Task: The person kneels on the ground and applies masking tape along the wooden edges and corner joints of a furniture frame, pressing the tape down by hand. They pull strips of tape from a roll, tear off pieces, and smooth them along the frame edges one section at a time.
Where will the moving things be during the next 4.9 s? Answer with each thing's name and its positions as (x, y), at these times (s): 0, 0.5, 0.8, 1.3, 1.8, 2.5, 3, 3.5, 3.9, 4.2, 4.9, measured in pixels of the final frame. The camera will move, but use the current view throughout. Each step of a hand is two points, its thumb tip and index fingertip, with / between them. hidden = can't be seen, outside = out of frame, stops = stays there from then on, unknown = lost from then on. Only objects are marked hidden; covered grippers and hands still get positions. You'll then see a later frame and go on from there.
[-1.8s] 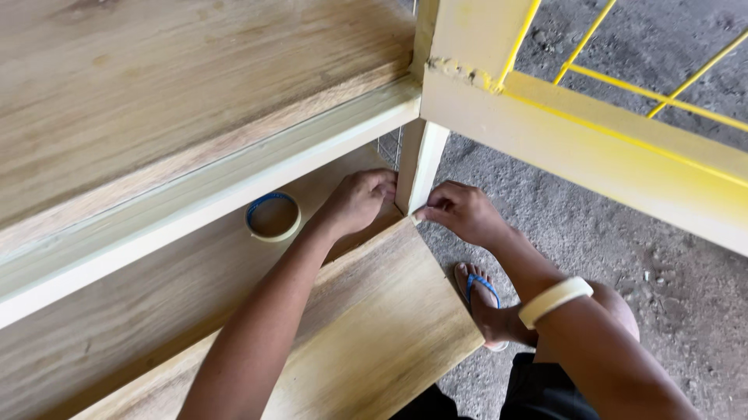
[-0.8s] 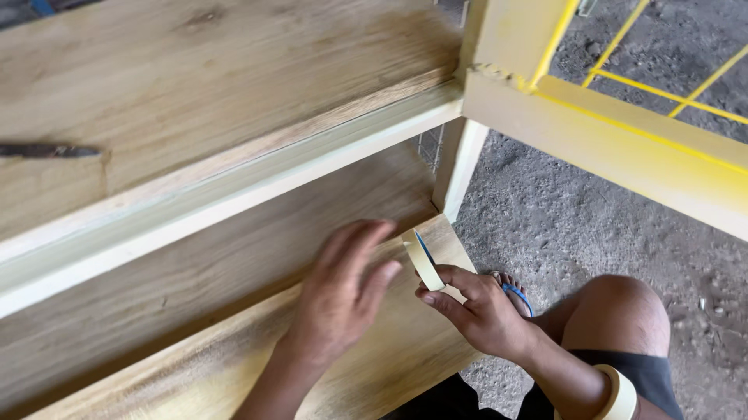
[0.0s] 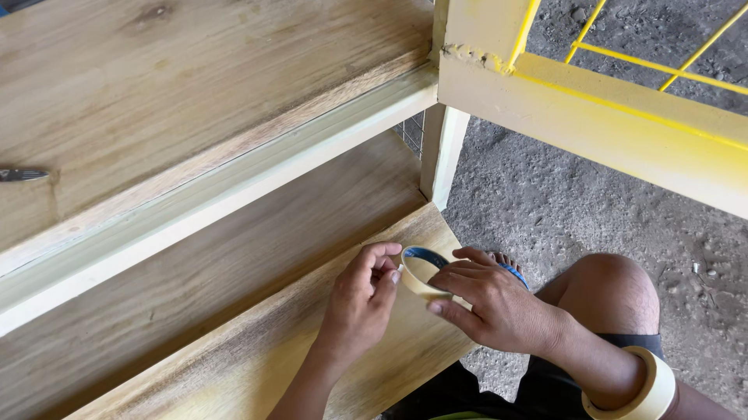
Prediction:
masking tape roll with blue core: (425, 273) (447, 255) (445, 242) (443, 250) (418, 319) (295, 199) stops
short strip of masking tape: hidden hidden hidden hidden hidden (367, 245) (420, 192) (431, 183) (427, 192) (429, 191) (436, 194)
left hand: (398, 272)/(397, 248) (385, 263)/(383, 246) (369, 270)/(365, 253) (414, 272)/(402, 231) (298, 260)/(304, 257) (361, 260)/(356, 253) (413, 195)/(401, 168) (423, 173)/(425, 168) (423, 177)/(429, 166) (426, 174)/(429, 168) (431, 169)/(434, 163)
right hand: (430, 307)/(436, 290) (430, 273)/(448, 275) (430, 271)/(440, 263) (432, 288)/(431, 280) (412, 354)/(410, 343) (379, 257)/(367, 229) (451, 201)/(458, 202) (460, 195)/(467, 200) (450, 206)/(456, 206) (451, 203)/(456, 205) (459, 193)/(466, 196)

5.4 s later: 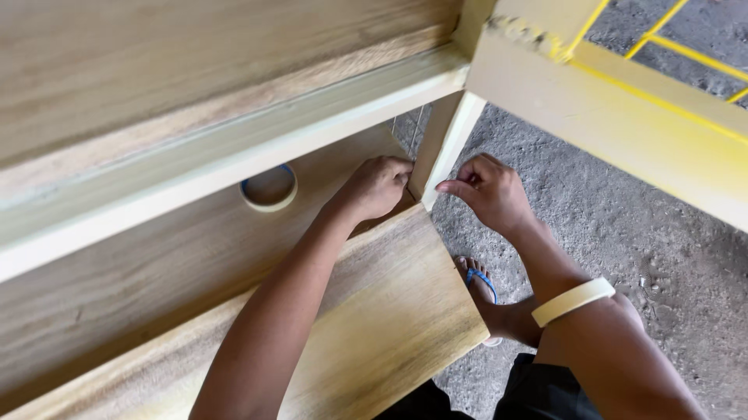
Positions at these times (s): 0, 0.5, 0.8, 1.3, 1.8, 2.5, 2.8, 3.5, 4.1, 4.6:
masking tape roll with blue core: (269, 187) (269, 187) (269, 187) (269, 187) (270, 184) (314, 231) (381, 235) (429, 289) (436, 281) (453, 257)
left hand: (406, 181)/(419, 173) (411, 194)/(411, 185) (412, 200)/(415, 187) (393, 193)/(397, 189) (285, 211)/(264, 214) (285, 251)/(300, 249) (341, 248)/(336, 226) (402, 304)/(394, 300) (415, 306)/(405, 301) (371, 275)/(367, 278)
right hand: (443, 191)/(468, 187) (424, 202)/(445, 190) (421, 201)/(436, 182) (423, 204)/(434, 193) (478, 182)/(482, 183) (365, 244)/(344, 201) (378, 279)/(378, 263) (418, 333)/(422, 307) (429, 325)/(436, 314) (438, 283)/(456, 282)

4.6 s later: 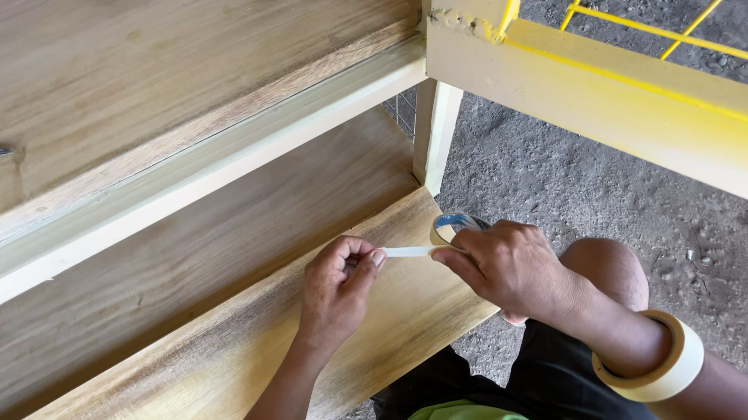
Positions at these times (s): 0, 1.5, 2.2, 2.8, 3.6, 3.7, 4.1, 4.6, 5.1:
masking tape roll with blue core: (456, 232) (359, 297) (307, 191) stops
short strip of masking tape: hidden (256, 272) (347, 230) (429, 162) (425, 176) (424, 182) (427, 171) stops
left hand: (379, 254)/(377, 258) (265, 267)/(271, 253) (344, 240)/(342, 230) (406, 154)/(414, 149) (415, 160)/(417, 158) (414, 167)/(416, 164) (415, 148)/(422, 145) (420, 149)/(425, 149) (421, 146)/(425, 144)
right hand: (443, 258)/(462, 256) (360, 341)/(358, 334) (360, 242)/(347, 219) (475, 160)/(481, 166) (449, 197)/(454, 199) (449, 201)/(456, 203) (447, 192)/(456, 194) (452, 194)/(459, 200) (454, 188)/(462, 196)

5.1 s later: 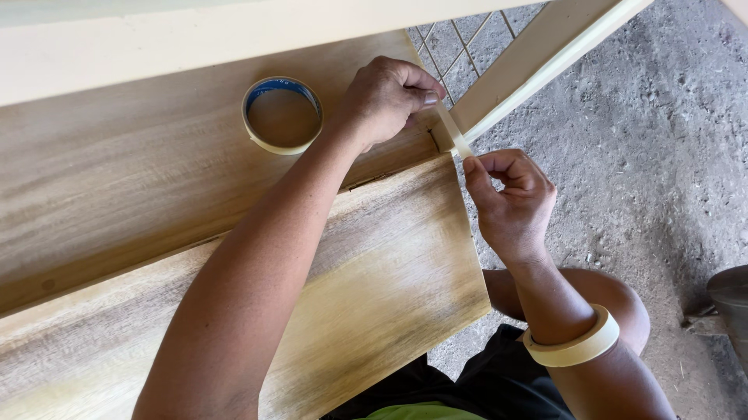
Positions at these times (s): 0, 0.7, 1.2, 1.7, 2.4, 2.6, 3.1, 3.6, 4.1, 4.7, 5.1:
masking tape roll with blue core: (282, 115) (282, 115) (282, 115) (282, 115) (282, 115) (282, 115) (277, 111) (419, 222) (434, 236) (448, 268) (435, 257)
left hand: (437, 96)/(440, 95) (448, 96)/(452, 93) (421, 67)/(429, 77) (431, 53)/(437, 73) (416, 65)/(420, 95) (432, 46)/(434, 76) (267, 146)/(271, 147) (389, 232)/(387, 220) (397, 240)/(387, 228) (397, 262)/(384, 265) (369, 261)/(359, 261)
right hand: (470, 161)/(475, 172) (480, 148)/(491, 154) (489, 142)/(508, 151) (461, 146)/(473, 137) (438, 142)/(449, 127) (440, 136)/(438, 118) (391, 249)/(398, 240) (418, 266)/(408, 249) (436, 281)/(432, 257) (437, 305)/(436, 287) (406, 269)/(440, 284)

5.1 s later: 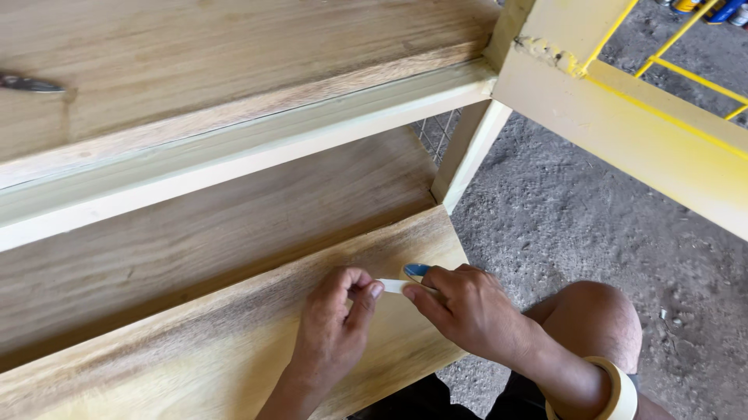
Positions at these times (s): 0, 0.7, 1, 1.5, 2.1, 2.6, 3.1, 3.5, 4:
masking tape roll with blue core: (423, 276) (481, 216) (471, 242) (435, 233) (369, 217) (378, 254) (302, 186) (296, 190) (296, 190)
long strip of masking tape: (393, 286) (466, 216) (430, 230) (341, 249) (314, 268) (355, 290) (303, 295) (395, 228) (472, 207)
left hand: (379, 284)/(373, 286) (435, 187)/(423, 192) (406, 204)/(393, 206) (262, 255)/(266, 257) (339, 282)/(281, 234) (349, 298)/(354, 297) (295, 320)/(301, 301) (386, 250)/(389, 234) (471, 224)/(470, 217)
right hand: (409, 292)/(440, 306) (473, 240)/(479, 253) (462, 261)/(471, 280) (422, 259)/(433, 261) (385, 259)/(382, 259) (369, 300)/(391, 299) (300, 218)/(298, 203) (429, 231)/(416, 209) (487, 216)/(485, 212)

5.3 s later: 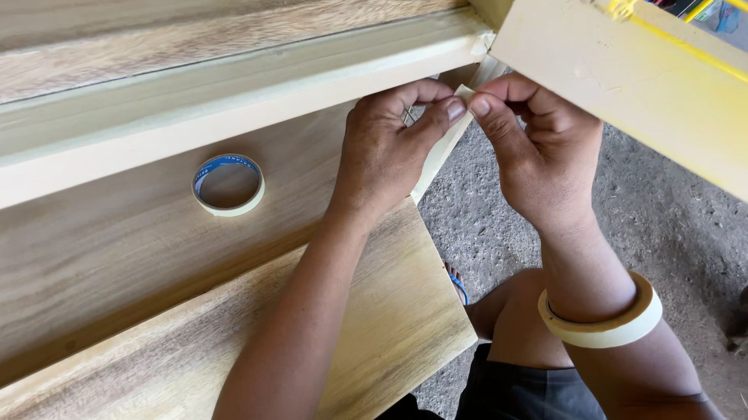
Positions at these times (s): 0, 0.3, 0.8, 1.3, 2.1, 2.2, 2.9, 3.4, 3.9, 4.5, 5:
long strip of masking tape: (463, 98) (470, 97) (454, 118) (450, 126) (451, 123) (450, 124) (444, 126) (446, 126) (453, 126) stops
left hand: (465, 104)/(458, 102) (463, 91)/(458, 91) (455, 94)/(446, 81) (464, 89)/(456, 77) (410, 159)/(391, 193) (411, 171)/(400, 195) (400, 185)/(402, 192) (407, 177)/(408, 184) (410, 178)/(405, 182) stops
right hand: (479, 99)/(483, 108) (503, 108)/(509, 93) (492, 96)/(490, 107) (487, 87)/(487, 97) (481, 79)/(493, 68) (482, 81)/(490, 74) (485, 88)/(489, 89) (483, 87)/(487, 87) (426, 160)/(472, 140) (450, 145)/(480, 134) (468, 94)/(467, 75)

